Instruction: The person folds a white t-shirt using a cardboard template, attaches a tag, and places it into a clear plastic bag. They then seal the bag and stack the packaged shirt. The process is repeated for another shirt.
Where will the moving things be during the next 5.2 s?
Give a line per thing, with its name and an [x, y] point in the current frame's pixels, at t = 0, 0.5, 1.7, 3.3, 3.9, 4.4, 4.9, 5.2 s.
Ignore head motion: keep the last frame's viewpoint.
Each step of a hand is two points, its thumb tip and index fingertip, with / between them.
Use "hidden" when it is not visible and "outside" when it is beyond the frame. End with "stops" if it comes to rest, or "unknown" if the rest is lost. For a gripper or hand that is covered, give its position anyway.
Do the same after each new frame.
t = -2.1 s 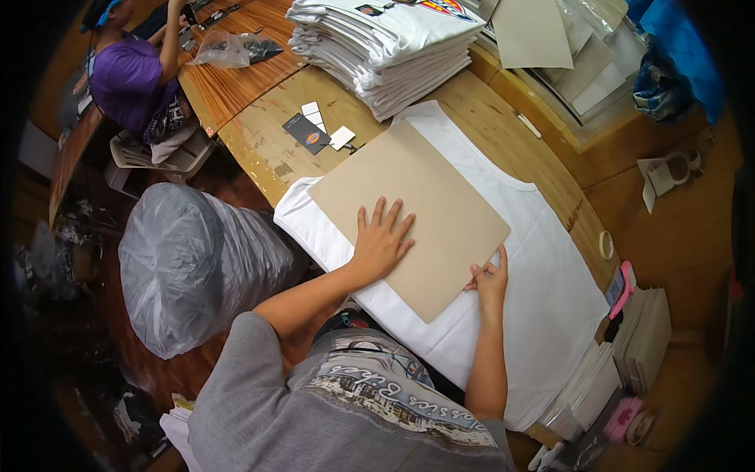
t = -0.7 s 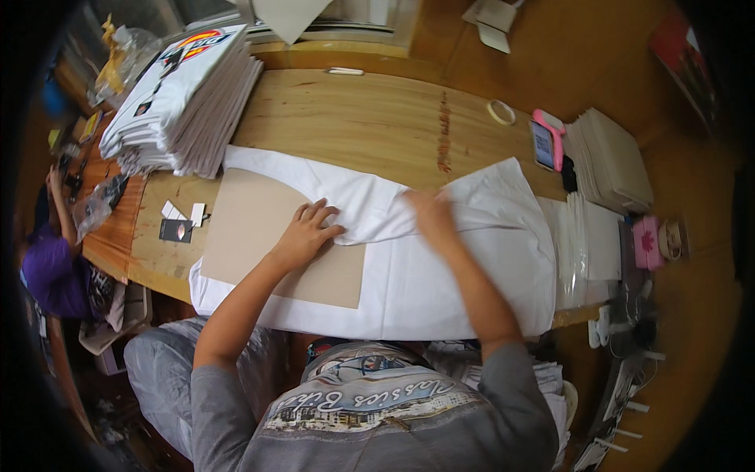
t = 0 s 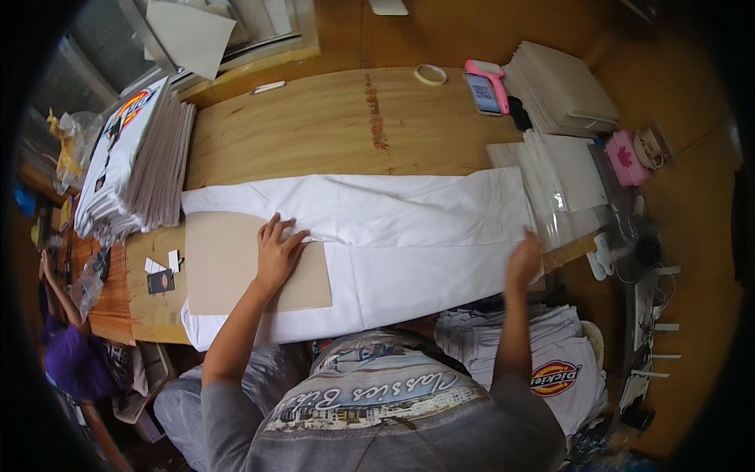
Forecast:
white Dickies t-shirt: [372, 250] [375, 241] [340, 248] [375, 261] [375, 238] [374, 228] [380, 230] [378, 233]
left hand: [303, 244]/[306, 231] [302, 249]/[308, 237] [317, 252]/[313, 240] [289, 371]/[305, 348] [294, 268]/[283, 250] [303, 233]/[292, 228] stops
right hand: [523, 241]/[525, 227] [477, 175]/[482, 165] [360, 212]/[362, 181] [520, 310]/[521, 301] [523, 236]/[527, 221] [519, 190]/[526, 189] [540, 261]/[553, 232] [535, 265]/[545, 234]

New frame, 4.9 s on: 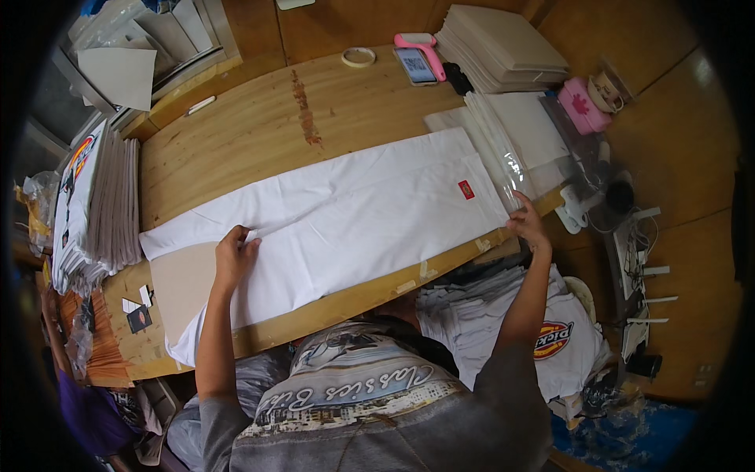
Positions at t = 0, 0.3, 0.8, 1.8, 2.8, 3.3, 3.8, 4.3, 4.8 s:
white Dickies t-shirt: [330, 224] [328, 228] [328, 230] [262, 246] [265, 240] [274, 232] [294, 237] [328, 222] [320, 227]
left hand: [256, 241]/[247, 237] [257, 241]/[247, 235] [259, 235]/[250, 226] [186, 360]/[179, 336] [170, 335]/[167, 341] [165, 323]/[162, 326] [218, 274]/[195, 257] [391, 245]/[385, 212] [432, 172]/[414, 176]
right hand: [506, 224]/[514, 192] [500, 230]/[506, 196] [436, 201]/[443, 176] unknown

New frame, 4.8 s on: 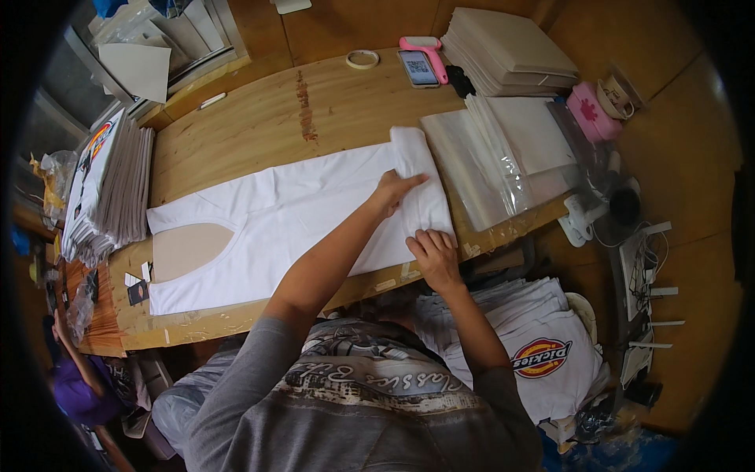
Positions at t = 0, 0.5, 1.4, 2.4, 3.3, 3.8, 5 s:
white Dickies t-shirt: [309, 221] [304, 223] [298, 225] [277, 238] [278, 241] [274, 225] [259, 246]
left hand: [425, 173]/[409, 177] [395, 200]/[377, 167] [443, 237]/[435, 196] [459, 233]/[451, 219] [211, 281]/[221, 286] [198, 216]/[191, 218] [246, 302]/[240, 284]
right hand: [418, 249]/[411, 237] [430, 256]/[422, 240] [405, 147]/[394, 139] [450, 141]/[438, 128] [225, 178]/[232, 169] [269, 149]/[278, 138] [327, 243]/[317, 221]

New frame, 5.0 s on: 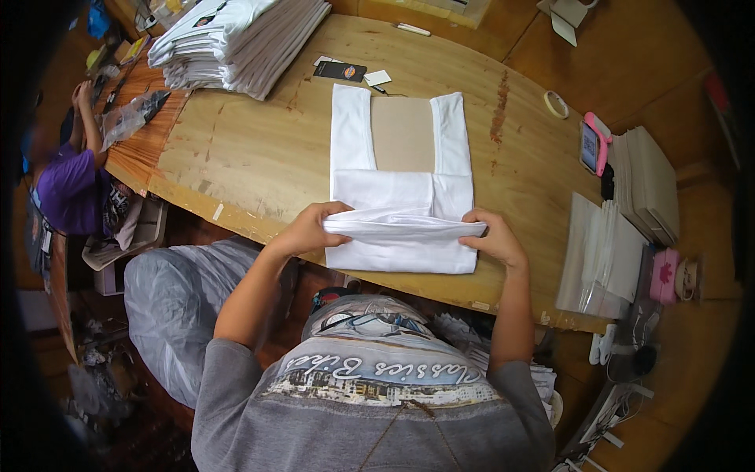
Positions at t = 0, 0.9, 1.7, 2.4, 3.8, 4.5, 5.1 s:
white Dickies t-shirt: [401, 198] [403, 200] [401, 195] [405, 176] [399, 174] [427, 97] [422, 199]
left hand: [348, 240]/[353, 217] [347, 216]/[345, 189] [369, 253]/[382, 216] [343, 100]/[341, 106] [370, 123]/[363, 102] [366, 31]/[352, 21] [332, 262]/[349, 250]
right hand: [461, 239]/[463, 214] [468, 225]/[470, 208] [432, 242]/[429, 211] [461, 105]/[459, 108] [406, 122]/[417, 100] [510, 60]/[522, 52] [478, 292]/[467, 281]

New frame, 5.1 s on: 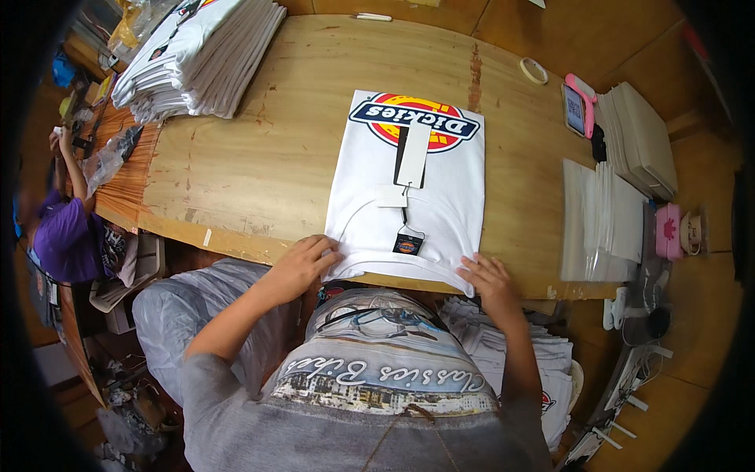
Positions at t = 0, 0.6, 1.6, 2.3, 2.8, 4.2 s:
bunch of hang tags on a string: [412, 155] [396, 145] [418, 132] [428, 137] [411, 130] [420, 151]
left hand: [325, 268]/[339, 253] [379, 199]/[388, 189] [418, 149]/[412, 131] [434, 176]/[416, 146] [400, 150]/[392, 120] [417, 178]/[430, 157]
right hand: [479, 276]/[465, 265] [391, 164]/[412, 121] [430, 165]/[426, 150] [412, 246]/[404, 229] [412, 244]/[404, 228] [400, 284]/[389, 262]

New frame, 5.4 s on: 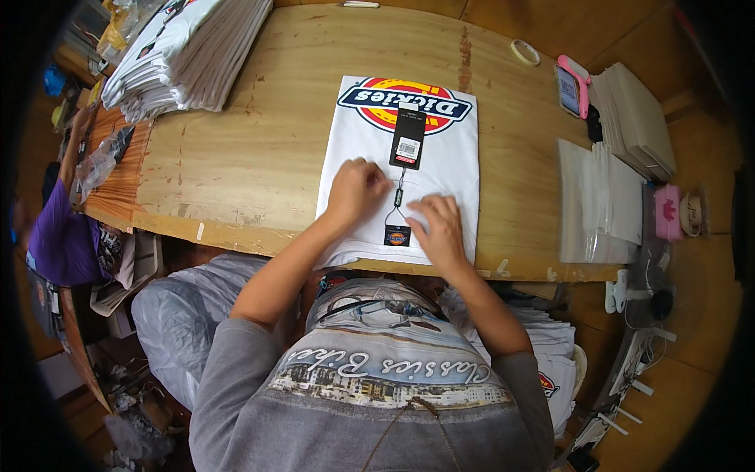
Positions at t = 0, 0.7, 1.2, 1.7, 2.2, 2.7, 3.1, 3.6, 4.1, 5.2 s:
left hand: [387, 184]/[380, 174] [393, 205]/[385, 187] [391, 198]/[385, 183] [409, 163]/[421, 146] [383, 195]/[401, 168] [394, 197]/[383, 190] [394, 198]/[384, 188] [386, 204]/[390, 181] [382, 221]/[394, 188] [385, 221]/[394, 189]
right hand: [407, 226]/[409, 209] [403, 214]/[410, 195] [408, 207]/[415, 190] [390, 280]/[379, 250] [532, 210]/[532, 200] [402, 209]/[406, 190] [404, 208]/[406, 192] [402, 254]/[396, 229] [573, 236]/[578, 233] [629, 208]/[630, 210]

